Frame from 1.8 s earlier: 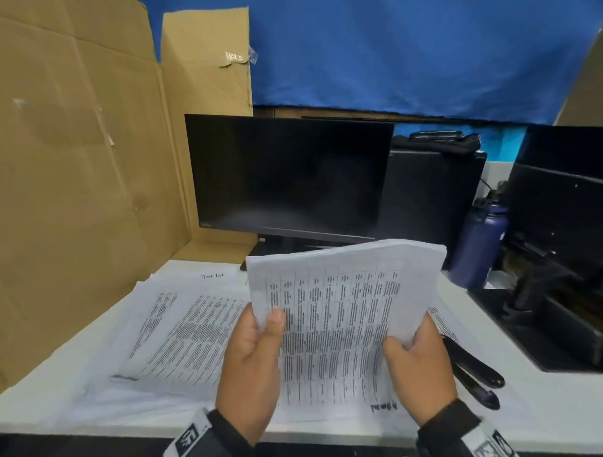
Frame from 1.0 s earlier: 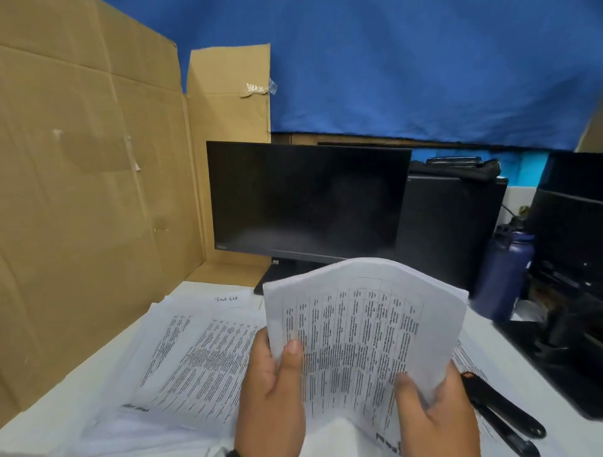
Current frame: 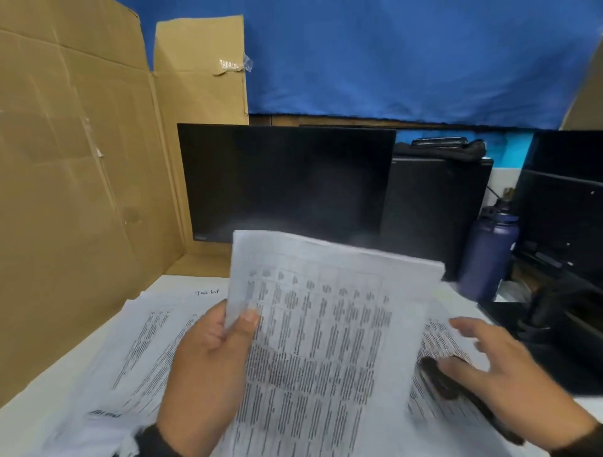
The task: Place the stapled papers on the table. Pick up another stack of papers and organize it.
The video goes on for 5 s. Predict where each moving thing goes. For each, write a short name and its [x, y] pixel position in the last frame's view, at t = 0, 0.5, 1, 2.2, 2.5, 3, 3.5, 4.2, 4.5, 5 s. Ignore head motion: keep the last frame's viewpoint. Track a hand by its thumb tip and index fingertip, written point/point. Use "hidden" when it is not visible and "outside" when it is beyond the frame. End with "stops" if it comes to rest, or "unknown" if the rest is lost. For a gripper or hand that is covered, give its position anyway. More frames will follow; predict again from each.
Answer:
stack of printed papers: [325, 353] [370, 413] outside outside outside [446, 360] [489, 388] [448, 392] stops
stack of papers marked Task List: [170, 363] [170, 363] [170, 363] [170, 363] [170, 363] [170, 363] [170, 363] [170, 363] [204, 366] [210, 350]
black stapler with orange tab: [462, 382] [525, 342] outside [491, 408] [501, 333] [494, 340] [553, 363] [544, 381] [539, 392] [539, 392]
left hand: [251, 303]/[270, 297] [294, 352]/[303, 371] [363, 398]/[361, 402] [367, 418]/[366, 431] [273, 325]/[287, 331] [325, 309]/[338, 304] [389, 358]/[393, 348] [191, 344]/[185, 347] [153, 380]/[134, 372] [154, 336]/[157, 329]
right hand: [434, 367]/[439, 323] [482, 361]/[509, 354] [507, 307]/[465, 314] [465, 298]/[436, 320] [453, 302]/[467, 311] [466, 354]/[484, 355] [529, 384]/[543, 381] [453, 351]/[462, 332] [306, 382]/[317, 372] [278, 398]/[303, 368]

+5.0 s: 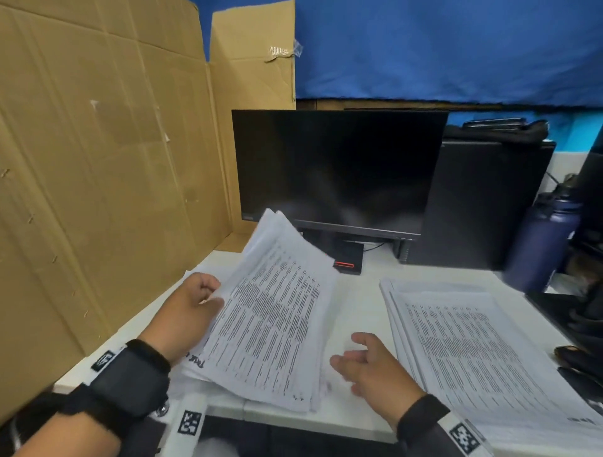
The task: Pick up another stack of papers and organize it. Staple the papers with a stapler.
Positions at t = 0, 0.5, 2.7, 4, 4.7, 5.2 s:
stack of papers marked Task List: [269, 311] [354, 299] [447, 357] [458, 452] outside outside
small black staple remover: hidden hidden [563, 358] [458, 390] [441, 394] [442, 403]
left hand: [219, 297]/[222, 291] [286, 307]/[298, 299] [389, 330]/[386, 328] [444, 366]/[430, 374] [405, 354]/[414, 353] [405, 348]/[416, 356]
right hand: [327, 357]/[346, 336] [422, 321]/[418, 311] [509, 332]/[504, 316] [425, 401]/[445, 379] [422, 399]/[436, 392] [430, 406]/[433, 394]

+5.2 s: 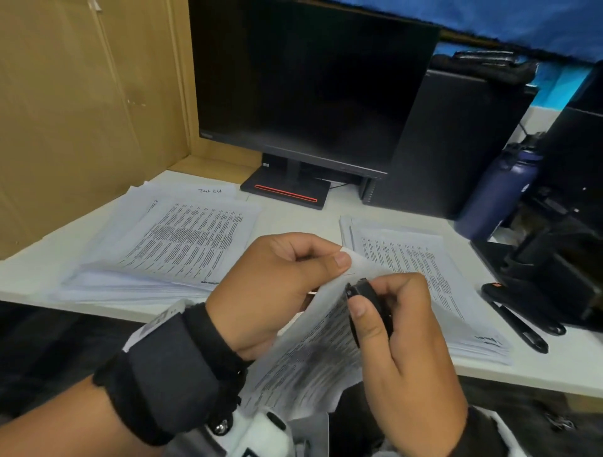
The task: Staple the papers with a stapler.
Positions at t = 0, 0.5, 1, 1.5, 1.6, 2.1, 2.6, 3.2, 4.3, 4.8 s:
stack of papers marked Task List: [316, 358] [323, 374] [330, 375] [334, 371] [335, 372] [333, 372] [323, 372] [341, 361] [325, 358] [337, 338]
small black staple remover: [370, 306] [371, 302] [371, 297] [377, 301] [377, 302] [375, 301] [370, 294] [374, 280] [359, 277] [402, 272]
left hand: [345, 260]/[354, 266] [346, 265]/[354, 275] [343, 270]/[352, 278] [349, 264]/[358, 269] [348, 264]/[358, 270] [344, 258]/[354, 268] [344, 256]/[350, 262] [349, 257]/[355, 265] [336, 256]/[343, 260] [317, 252]/[325, 255]
right hand: [358, 307]/[364, 299] [359, 304]/[370, 298] [357, 302]/[367, 296] [354, 301]/[373, 291] [356, 305]/[375, 292] [350, 303]/[371, 293] [348, 292]/[370, 292] [357, 280]/[374, 269] [340, 278]/[362, 290] [405, 243]/[400, 270]

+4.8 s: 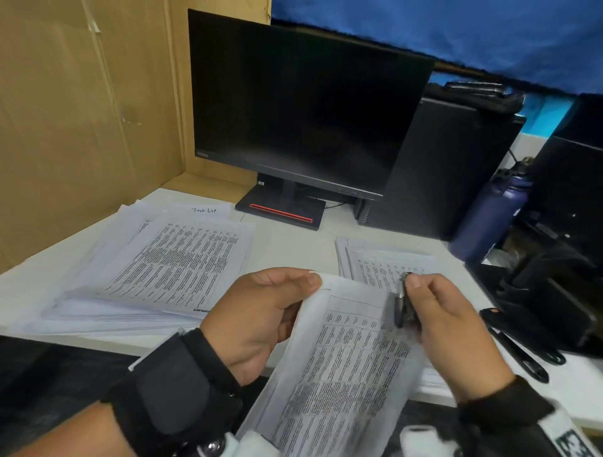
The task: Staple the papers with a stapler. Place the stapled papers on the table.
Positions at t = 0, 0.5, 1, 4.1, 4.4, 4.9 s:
stack of papers marked Task List: [339, 377] [327, 371] [327, 389] [331, 291] [371, 273] [371, 243]
small black staple remover: [403, 303] [449, 329] hidden hidden hidden hidden
left hand: [317, 282]/[326, 286] [305, 275]/[313, 279] [338, 299]/[349, 302] [208, 122]/[225, 139] [292, 236]/[304, 221] [292, 267]/[304, 236]
right hand: [406, 274]/[401, 301] [435, 295]/[442, 317] [352, 334]/[355, 329] [393, 299]/[412, 251] [424, 290]/[423, 267] [401, 295]/[413, 262]

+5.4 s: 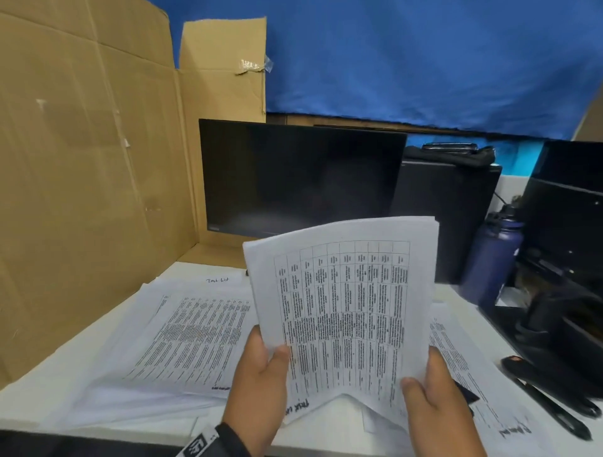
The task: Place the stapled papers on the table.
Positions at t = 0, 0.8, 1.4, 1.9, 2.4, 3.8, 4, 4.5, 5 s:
stack of papers marked Task List: [347, 316] [349, 388] [345, 332] [349, 312] [344, 333] [341, 324] [344, 331] [346, 337] [349, 380]
left hand: [285, 342]/[288, 313] [282, 361]/[317, 347] [277, 315]/[273, 291] [281, 305]/[295, 289] [279, 334]/[289, 321] [280, 333]/[292, 333] [283, 340]/[294, 341] [289, 336]/[297, 343] [306, 342]/[303, 353]
right hand: [404, 379]/[398, 355] [412, 416]/[390, 366] [402, 361]/[392, 349] [369, 360]/[370, 348] [381, 336]/[391, 324] [391, 331]/[384, 309] [388, 334]/[382, 317] [389, 337]/[392, 324] [377, 295]/[387, 275]

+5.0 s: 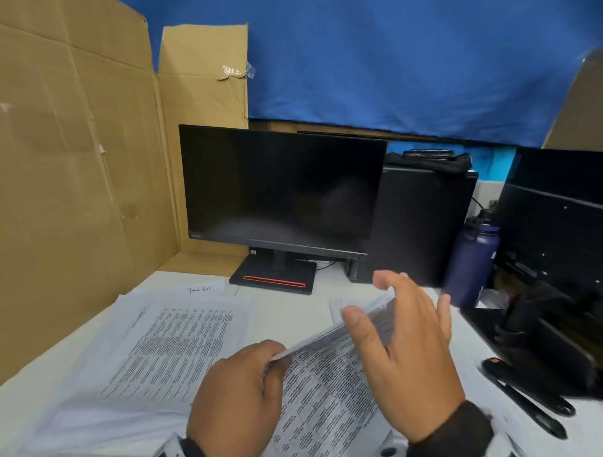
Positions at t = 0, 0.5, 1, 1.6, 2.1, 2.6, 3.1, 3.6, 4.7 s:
stack of papers marked Task List: [330, 391] [336, 396] [333, 392] [307, 387] [334, 403] [376, 415] [375, 428] [378, 448] [353, 342]
black stapler with orange tab: [528, 394] [528, 394] [528, 394] [506, 387] [530, 348] [556, 343] [536, 350] [527, 341] [539, 390]
left hand: [287, 353]/[284, 364] [296, 365]/[290, 379] [293, 362]/[290, 371] [254, 339]/[247, 368] [280, 356]/[268, 385] [311, 371]/[304, 384] [320, 382]/[318, 391] [329, 394]/[325, 410] [308, 371]/[321, 354]
right hand: [355, 304]/[366, 282] [367, 282]/[389, 311] [375, 271]/[382, 296] [485, 342]/[492, 344] [512, 361]/[533, 358] outside/[500, 302] outside/[471, 314] [560, 299]/[485, 324] [435, 388]/[443, 397]

